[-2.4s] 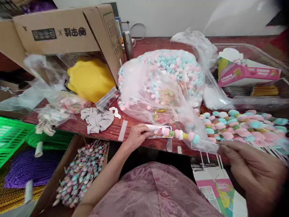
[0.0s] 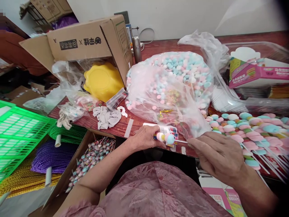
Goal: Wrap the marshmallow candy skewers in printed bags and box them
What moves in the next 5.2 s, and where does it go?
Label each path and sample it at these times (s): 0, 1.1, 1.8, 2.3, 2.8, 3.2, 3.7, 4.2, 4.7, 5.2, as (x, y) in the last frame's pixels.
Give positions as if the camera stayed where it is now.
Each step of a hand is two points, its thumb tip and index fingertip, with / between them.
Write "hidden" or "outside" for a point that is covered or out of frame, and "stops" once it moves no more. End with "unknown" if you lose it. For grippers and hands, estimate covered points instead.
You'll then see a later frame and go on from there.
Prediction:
pastel marshmallow skewer: (164, 138) (164, 141) hidden hidden (160, 138) (159, 139) (151, 145) (155, 143) (141, 162) (146, 140)
printed clear candy bag: (163, 137) (168, 142) (164, 142) (164, 142) (160, 138) (159, 139) (151, 147) (155, 143) (140, 163) (146, 140)
left hand: (166, 147)/(161, 137) (171, 152)/(166, 145) (171, 148)/(170, 147) (164, 140)/(165, 143) (161, 130)/(164, 130) (161, 134)/(166, 136) (158, 129)/(159, 141) (158, 146)/(153, 150) (158, 158)/(151, 163) (152, 136)/(151, 142)
right hand: (200, 146)/(186, 145) (194, 145)/(185, 149) (176, 143)/(171, 147) (171, 134)/(171, 140) (164, 133)/(162, 136) (164, 131)/(159, 130) (162, 134)/(153, 131) (162, 141)/(163, 147) (161, 149)/(159, 158) (164, 119)/(161, 120)

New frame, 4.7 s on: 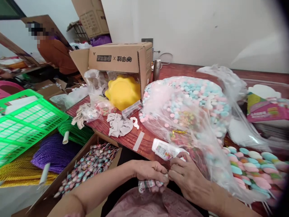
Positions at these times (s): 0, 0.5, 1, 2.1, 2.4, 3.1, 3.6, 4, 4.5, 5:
pastel marshmallow skewer: (153, 185) (159, 160) (153, 161) (157, 143) (155, 155) (158, 153) (155, 155) (158, 160) (165, 166) (161, 165)
printed clear candy bag: (151, 185) (159, 160) (152, 162) (157, 145) (154, 157) (158, 155) (155, 157) (158, 162) (164, 168) (161, 167)
left hand: (174, 185)/(163, 189) (166, 157)/(163, 163) (159, 147)/(158, 150) (160, 128)/(159, 130) (157, 139)/(157, 142) (160, 140)/(158, 141) (157, 140)/(155, 143) (159, 144)/(159, 145) (171, 154)/(171, 155) (167, 151)/(165, 152)
right hand: (176, 174)/(173, 184) (180, 140)/(176, 140) (185, 121)/(182, 122) (175, 146)/(172, 145) (173, 147)/(169, 148) (184, 138)/(180, 137) (174, 145)/(169, 144) (184, 134)/(183, 133) (177, 153)/(182, 137) (175, 134)/(172, 125)

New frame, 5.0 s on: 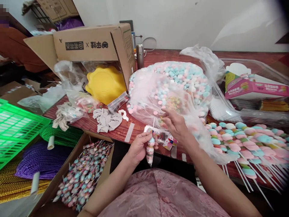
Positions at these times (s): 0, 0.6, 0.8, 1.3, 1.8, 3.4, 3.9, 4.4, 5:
pastel marshmallow skewer: (150, 150) (138, 149) (142, 151) (143, 152) (151, 132) hidden hidden (151, 138) (161, 141)
printed clear candy bag: (150, 152) (138, 150) (142, 152) (143, 154) (151, 134) hidden hidden (150, 140) (161, 141)
gold twist tie: hidden hidden hidden hidden (161, 113) (159, 121) hidden hidden (160, 133)
left hand: (154, 136)/(154, 137) (141, 134)/(141, 136) (145, 136)/(145, 139) (145, 137)/(145, 140) (155, 118)/(154, 120) (154, 130)/(153, 132) unknown
right hand: (161, 120)/(158, 111) (166, 118)/(164, 121) (159, 118)/(156, 118) (157, 116)/(155, 117) (166, 110)/(164, 113) (159, 141)/(158, 134) unknown

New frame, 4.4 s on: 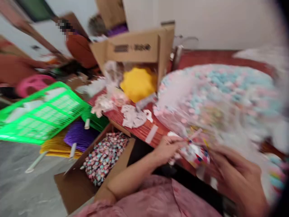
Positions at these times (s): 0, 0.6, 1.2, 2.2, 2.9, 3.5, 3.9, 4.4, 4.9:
pastel marshmallow skewer: (179, 151) (193, 159) (195, 161) (177, 188) (183, 178) (208, 172) (180, 176) (188, 160) hidden
printed clear candy bag: (178, 152) (193, 159) (195, 161) (176, 188) (183, 178) (209, 170) (178, 177) (187, 158) hidden
gold twist tie: hidden (192, 149) (194, 153) (198, 190) (189, 187) (197, 189) (197, 167) (190, 171) hidden
left hand: (191, 148)/(190, 148) (199, 158)/(197, 164) (201, 159)/(201, 164) (195, 204)/(192, 199) (187, 187)/(180, 176) (205, 167)/(204, 168) (197, 156)/(202, 160) (184, 159)/(194, 153) (121, 147)/(126, 145)

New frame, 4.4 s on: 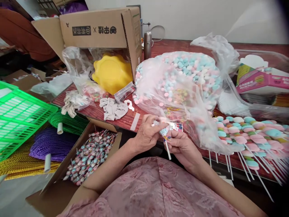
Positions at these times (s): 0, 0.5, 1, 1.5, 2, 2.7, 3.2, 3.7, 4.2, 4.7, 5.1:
left hand: (161, 131)/(168, 124) (104, 140)/(109, 137) (167, 129)/(170, 130) (169, 125)/(172, 125) (171, 124)/(170, 129) (168, 125)/(169, 130) stops
right hand: (167, 140)/(169, 141) (162, 142)/(161, 142) (214, 146)/(210, 145) (253, 151)/(252, 146) (277, 147)/(267, 146) (257, 114)/(257, 122) (264, 117)/(256, 122) (261, 116)/(253, 120) unknown

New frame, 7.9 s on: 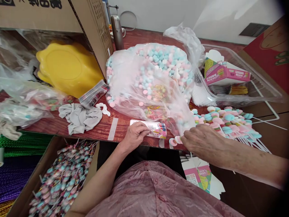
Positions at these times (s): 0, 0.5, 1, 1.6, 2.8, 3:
pastel marshmallow skewer: (179, 140) (190, 135) (151, 117) (156, 120) (178, 119) (184, 131)
right hand: (195, 142)/(191, 146) (211, 146)/(207, 143) (157, 131)/(156, 128) (159, 134)/(157, 134) (179, 135)/(176, 133) (194, 148)/(192, 144)

